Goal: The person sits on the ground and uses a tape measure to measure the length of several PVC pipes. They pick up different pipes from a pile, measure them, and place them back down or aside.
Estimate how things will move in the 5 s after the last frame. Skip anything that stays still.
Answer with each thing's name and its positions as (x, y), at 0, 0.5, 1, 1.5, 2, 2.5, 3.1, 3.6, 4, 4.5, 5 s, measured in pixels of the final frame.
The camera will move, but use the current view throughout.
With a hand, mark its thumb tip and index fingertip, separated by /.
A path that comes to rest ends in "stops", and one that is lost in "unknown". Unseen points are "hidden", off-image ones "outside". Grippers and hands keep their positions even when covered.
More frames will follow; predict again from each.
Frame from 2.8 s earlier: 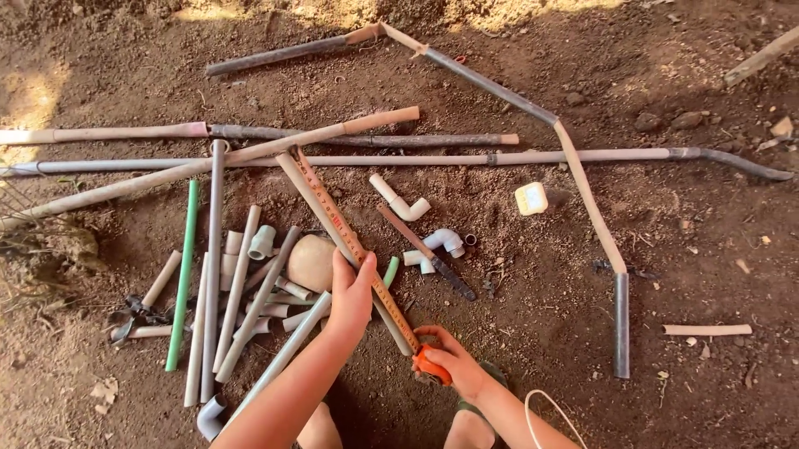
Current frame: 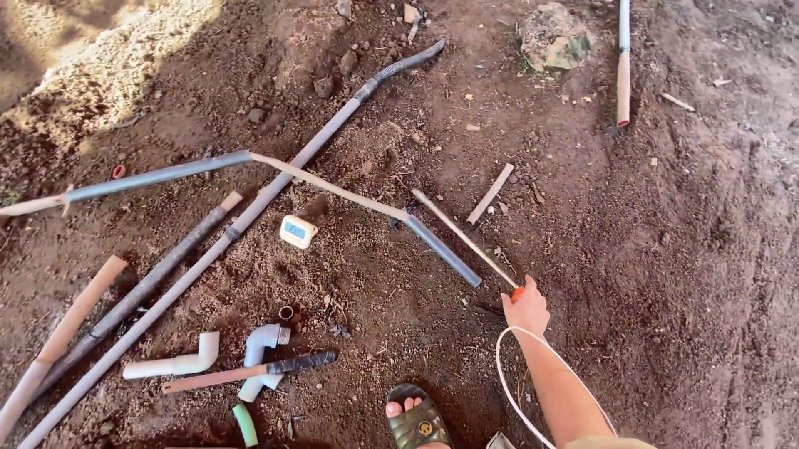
orange tape measure: (517, 296) (519, 292) (515, 297) (464, 309) (415, 374) (404, 414) (402, 412) (367, 431) outside outside outside
right hand: (505, 295)/(529, 279) (504, 290)/(528, 275) (517, 280)/(519, 276) (459, 293)/(454, 288) (400, 366)/(392, 361) (389, 409)/(381, 411) (388, 409)/(380, 409) (346, 414)/(332, 405) outside/(311, 441) outside outside

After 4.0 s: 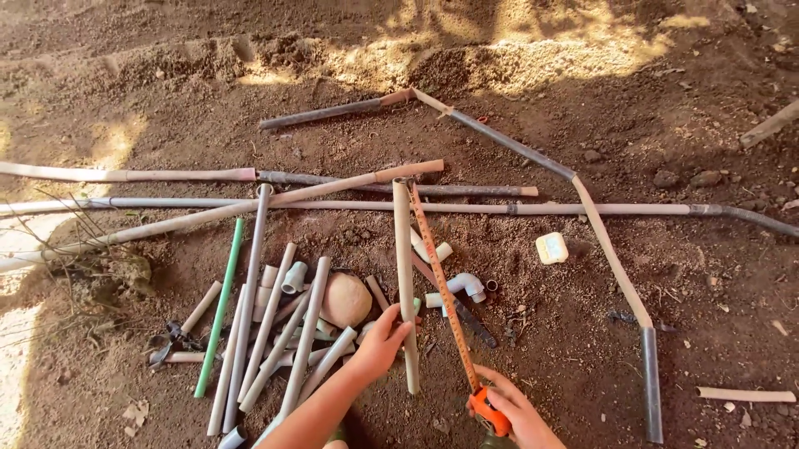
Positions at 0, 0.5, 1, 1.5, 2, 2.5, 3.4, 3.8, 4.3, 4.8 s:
orange tape measure: (489, 412) (459, 410) (450, 411) (449, 405) (447, 392) (452, 390) (473, 371) (473, 380) (470, 386) (468, 384)
long beige PVC pipe: (407, 287) (412, 281) (402, 285) (382, 281) (373, 273) (331, 262) (366, 210) (367, 217) (361, 221) (363, 224)
left hand: (410, 322)/(414, 307) (421, 326)/(429, 311) (424, 326)/(417, 296) (402, 306)/(412, 312) (395, 293)/(401, 291) (353, 301)/(344, 258) (382, 239)/(389, 236) (380, 238)/(389, 236) (376, 240)/(381, 239) (380, 249)/(390, 247)
right hand: (486, 384)/(472, 366) (455, 384)/(446, 365) (444, 379)/(443, 361) (444, 378)/(439, 358) (443, 372)/(442, 353) (445, 373)/(447, 346) (461, 358)/(462, 330) (471, 356)/(463, 332) (465, 368)/(456, 335) (464, 369)/(456, 335)

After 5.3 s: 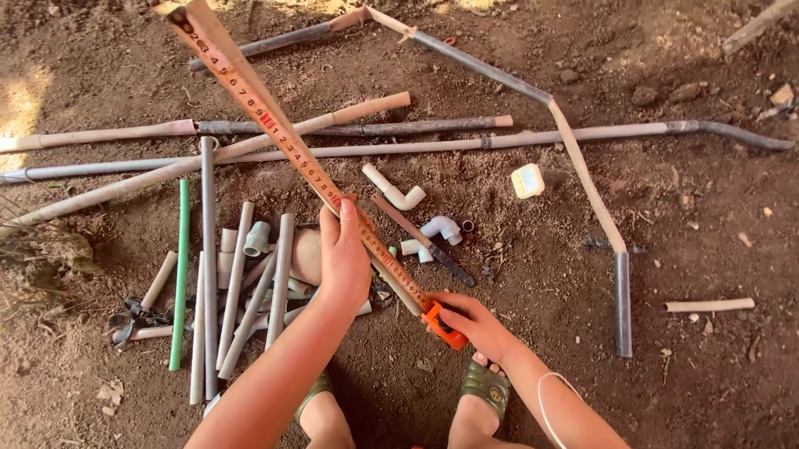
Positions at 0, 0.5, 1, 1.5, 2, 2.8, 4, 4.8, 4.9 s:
orange tape measure: (444, 327) (445, 324) (444, 344) (431, 345) (435, 351) (430, 347) (442, 320) stops
long beige PVC pipe: (312, 168) (309, 176) (335, 226) (330, 232) (323, 246) (319, 233) (290, 176) (283, 161) (280, 162)
left hand: (341, 205)/(352, 201) (349, 216)/(355, 212) (349, 234)/(359, 237) (343, 242)/(351, 252) (343, 245)/(350, 251) (335, 241)/(348, 243) (334, 200)/(318, 201) (333, 195)/(314, 194) (331, 199)/(313, 196)
right hand: (441, 306)/(424, 294) (435, 311)/(429, 280) (432, 326)/(422, 311) (417, 324)/(418, 326) (423, 329)/(420, 332) (416, 326)/(416, 326) (434, 303)/(422, 289) (445, 306)/(426, 280) (446, 308)/(428, 281)

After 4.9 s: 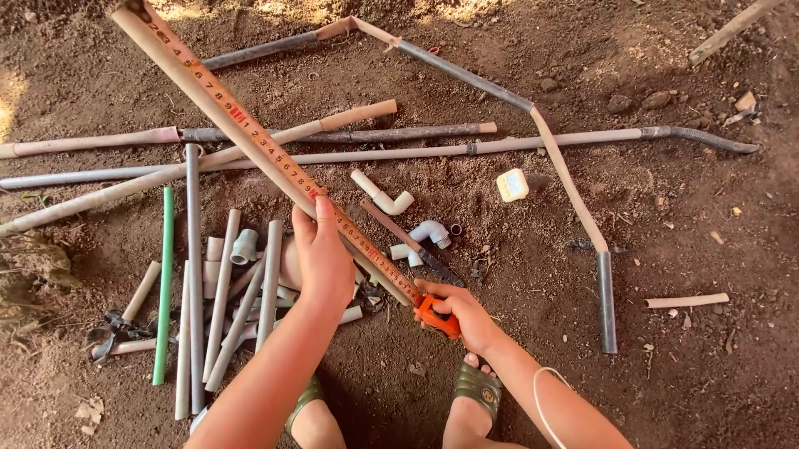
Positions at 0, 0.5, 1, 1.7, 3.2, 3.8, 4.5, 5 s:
orange tape measure: (437, 317) (438, 319) (428, 321) (420, 323) (415, 323) (425, 343) (449, 350) (442, 356)
long beige PVC pipe: (270, 165) (250, 167) (255, 178) (282, 177) (193, 331) (221, 328) (236, 326) (236, 326)
left hand: (321, 201)/(302, 199) (300, 195)/(290, 188) (303, 210)/(298, 204) (330, 210)/(336, 202) (201, 324)/(202, 324) (219, 358)/(206, 330) (173, 411)/(178, 405) (189, 405)/(196, 400)
right hand: (437, 308)/(419, 282) (437, 315)/(422, 283) (425, 316)/(411, 284) (409, 312)/(402, 304) (404, 292)/(400, 302) (416, 311)/(413, 320) (440, 341)/(449, 330) (432, 330)/(438, 333)

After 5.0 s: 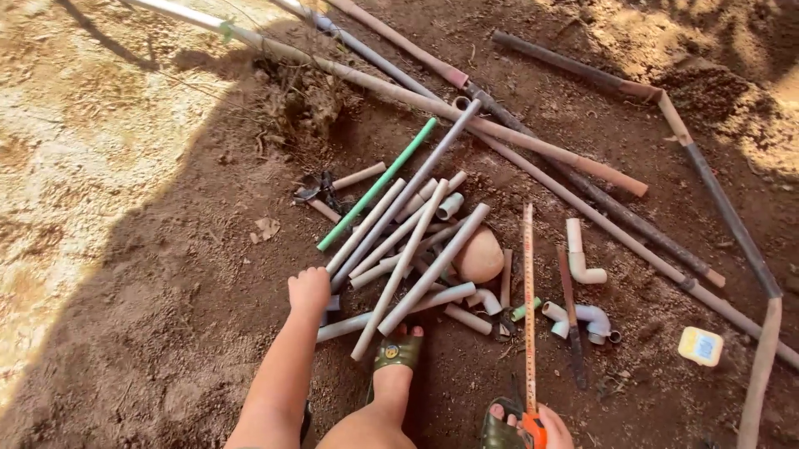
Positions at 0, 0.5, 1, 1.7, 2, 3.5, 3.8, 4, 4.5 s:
orange tape measure: (533, 430) (526, 427) (544, 431) (581, 436) (582, 439) (563, 420) (568, 419) (568, 416) (577, 420)
short beige PVC pipe: (365, 228) (368, 225) (438, 190) (590, 222) (597, 217) (702, 189) (727, 186) (696, 172) (700, 194)
left hand: (320, 283)/(323, 283) (337, 270)/(333, 272) (421, 258)/(432, 268) (549, 313)/(559, 319) (553, 310)/(567, 315) (676, 347)/(655, 329) (681, 329)/(673, 327) (677, 324)/(664, 326) (674, 343)/(667, 339)
right hand: (544, 404)/(539, 407) (535, 401)/(525, 395) (549, 406)/(526, 389) (592, 408)/(569, 381) (592, 414)/(569, 386) (581, 400)/(568, 370) (587, 395)/(575, 369) (587, 394)/(575, 368) (596, 401)/(587, 371)

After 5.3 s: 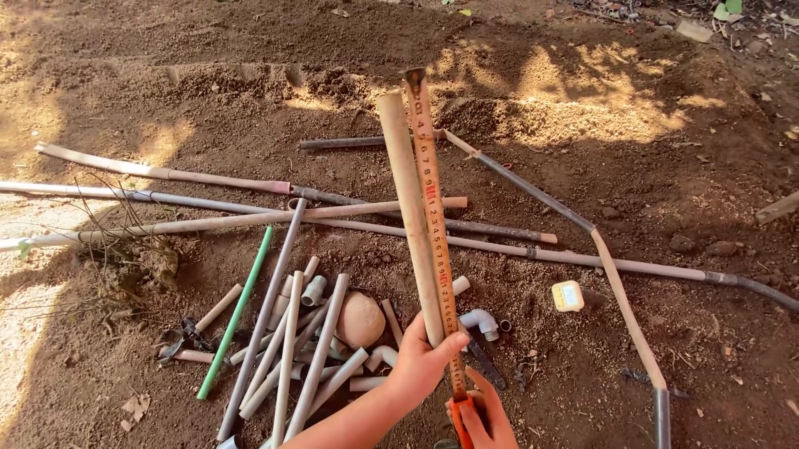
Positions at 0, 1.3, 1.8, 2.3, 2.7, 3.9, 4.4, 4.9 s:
orange tape measure: (466, 420) outside (527, 442) (509, 418) (498, 403) hidden outside outside
short beige PVC pipe: (413, 220) (480, 85) (458, 155) (447, 157) (426, 175) (436, 147) (464, 129) (446, 122)
left hand: (467, 332)/(462, 284) (539, 275)/(532, 305) (506, 289)/(505, 311) (484, 282)/(485, 300) (460, 290)/(463, 314) (491, 285)/(491, 304) (511, 271)/(502, 304) (493, 265)/(480, 302)
right hand: (465, 397)/(468, 370) outside/(541, 403) unknown

